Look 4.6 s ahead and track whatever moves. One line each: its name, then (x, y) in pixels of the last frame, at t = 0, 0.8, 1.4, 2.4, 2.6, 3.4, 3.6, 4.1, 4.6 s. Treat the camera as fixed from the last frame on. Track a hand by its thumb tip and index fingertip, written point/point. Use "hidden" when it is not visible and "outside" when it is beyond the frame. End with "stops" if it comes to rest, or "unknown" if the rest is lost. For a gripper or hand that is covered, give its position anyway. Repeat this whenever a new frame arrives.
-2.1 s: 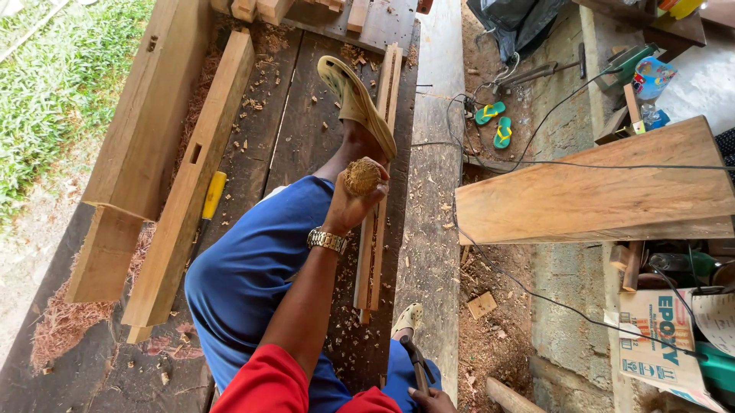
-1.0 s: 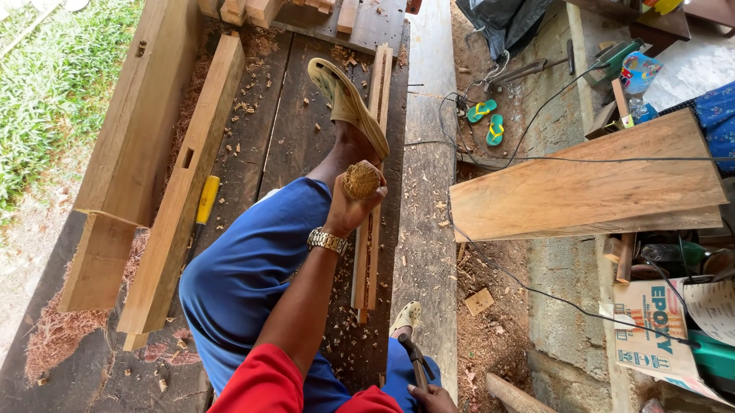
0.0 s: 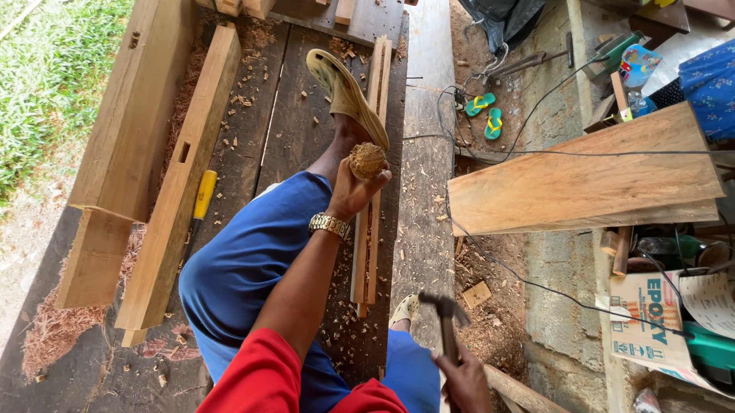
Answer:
wooden-handled chisel: (367, 163) (372, 170) (383, 168) (388, 170) (390, 166) (370, 171) (366, 172) (380, 164) (384, 146)
claw hammer: (447, 329) (406, 166) (449, 148) (448, 158) (535, 177) (416, 184) (412, 173) (444, 300) (410, 386)
left hand: (391, 172)/(388, 169) (394, 178)/(387, 158) (403, 181)/(400, 166) (408, 181)/(405, 161) (410, 182)/(407, 163) (400, 182)/(399, 172) (378, 177)/(379, 176) (388, 182)/(384, 168) (361, 230)/(341, 181)
right hand: (435, 354)/(456, 343) (411, 218)/(446, 164) (438, 201)/(481, 153) (439, 223)/(473, 171) (477, 212)/(526, 188) (419, 228)/(441, 185) (408, 226)/(439, 185) (430, 319)/(453, 311) (398, 377)/(405, 382)

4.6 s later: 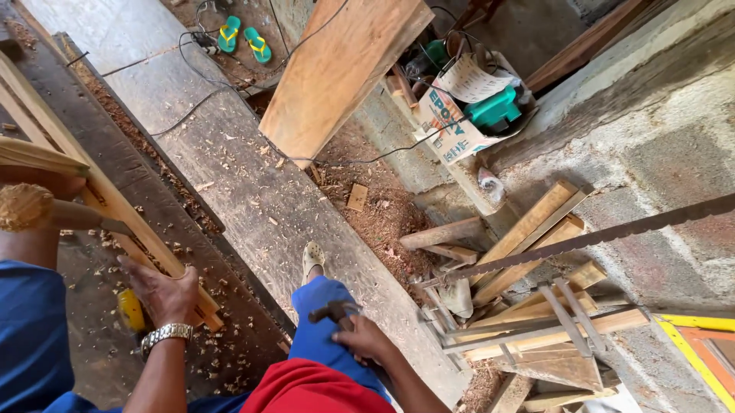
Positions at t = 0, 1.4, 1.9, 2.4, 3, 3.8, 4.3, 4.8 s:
claw hammer: (348, 326) hidden hidden hidden (341, 287) (350, 284) (352, 286) (353, 278)
left hand: (190, 265)/(114, 250) (217, 309)/(142, 309) (181, 309)/(95, 314) unknown
right hand: (333, 332)/(344, 326) (201, 261)/(143, 256) (214, 256)/(153, 255) (199, 264)/(155, 253) (330, 302)/(340, 300) (334, 289)/(343, 287) stops

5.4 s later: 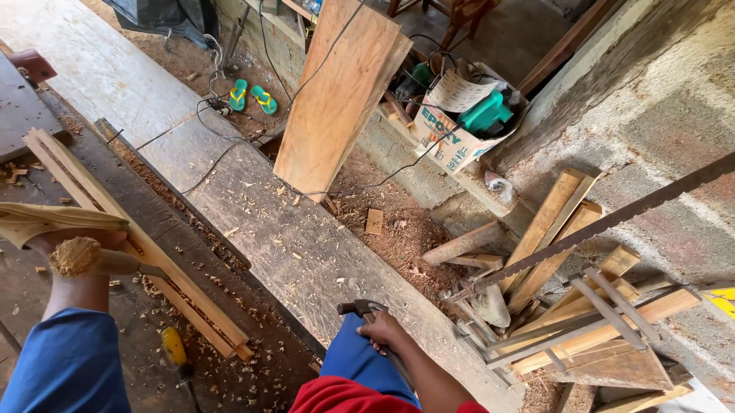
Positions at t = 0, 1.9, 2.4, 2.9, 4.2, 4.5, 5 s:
wooden-handled chisel: (103, 262) (103, 262) (103, 262) (103, 262) (90, 292) (100, 285) (122, 313)
claw hammer: (372, 321) (375, 331) (376, 324) (376, 318) (364, 337) (369, 334) (371, 339)

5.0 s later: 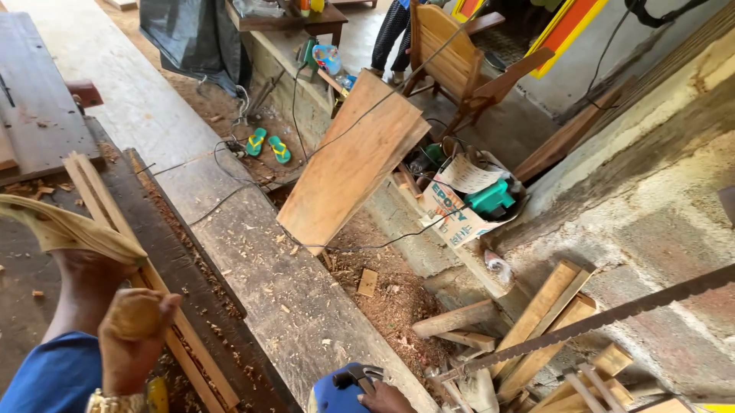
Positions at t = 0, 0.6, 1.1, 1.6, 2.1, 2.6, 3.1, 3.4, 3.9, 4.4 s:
wooden-handled chisel: (140, 315) (97, 305) (168, 298) (153, 300) stops
claw hammer: (364, 383) (370, 386) (394, 362) stops
left hand: (168, 296)/(150, 290) (133, 289)/(134, 288) (193, 288)/(183, 296) (181, 286)/(174, 296) stops
right hand: (358, 397)/(371, 392) (369, 401)/(367, 385) (395, 378)/(397, 361) (396, 373)/(403, 355) stops

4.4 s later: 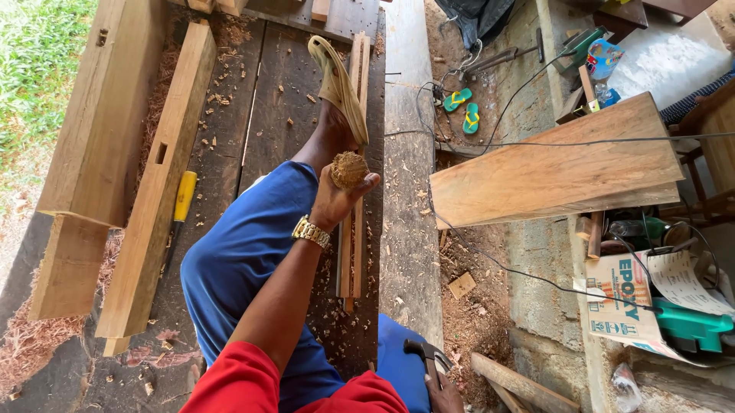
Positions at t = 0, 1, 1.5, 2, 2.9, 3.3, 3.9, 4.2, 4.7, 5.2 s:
wooden-handled chisel: (349, 171) (349, 173) (349, 174) (350, 178) (361, 179) (366, 187) (364, 186) (369, 185) (336, 154) (359, 163)
claw hammer: (431, 364) (430, 366) (435, 362) (451, 239) (435, 182) (411, 191) (405, 195) (403, 189) (425, 236) (437, 253)
left hand: (378, 178)/(367, 179) (379, 180)/(367, 181) (379, 182)/(370, 180) (377, 186)/(368, 185) (388, 191)/(382, 173) (385, 193)/(382, 178) (387, 193)/(382, 174) (387, 196)/(384, 179) (367, 166)/(364, 163) (386, 173)/(378, 170)
right hand: (424, 374)/(436, 367) (423, 375)/(438, 370) (427, 374)/(442, 364) (440, 284)/(468, 239) (422, 219)/(461, 178) (410, 241)/(434, 186) (409, 242)/(432, 186) (417, 226)/(445, 189) (422, 279)/(447, 237) (432, 297)/(459, 252)

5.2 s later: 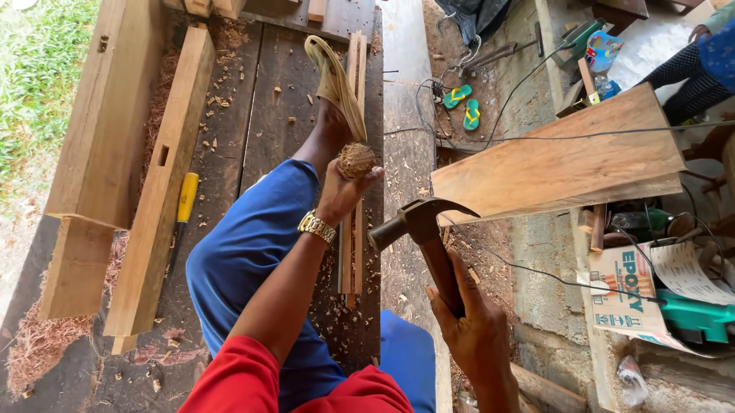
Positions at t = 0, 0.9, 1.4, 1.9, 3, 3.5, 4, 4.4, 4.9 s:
wooden-handled chisel: (356, 162) (353, 194) (368, 194) (365, 188) (341, 163) (352, 174) (349, 179) (344, 196) (340, 209)
claw hammer: (434, 250) (381, 201) (403, 193) (457, 206) (425, 242) (434, 249) (437, 249) (437, 249) (443, 253)
left hand: (382, 171)/(375, 168) (374, 201)/(375, 190) (388, 196)/(381, 181) (386, 201)/(382, 186) (369, 175)/(365, 175) (381, 183)/(371, 185) (377, 186)/(368, 187) (377, 199)/(368, 200) (369, 213)/(361, 211)
right hand: (430, 294)/(456, 249) (393, 242)/(411, 193) (406, 232)/(438, 189) (432, 235)/(483, 202) (423, 286)/(448, 241) (431, 293)/(458, 249) (431, 293)/(458, 249) (431, 296)/(460, 249) (438, 297)/(466, 253)

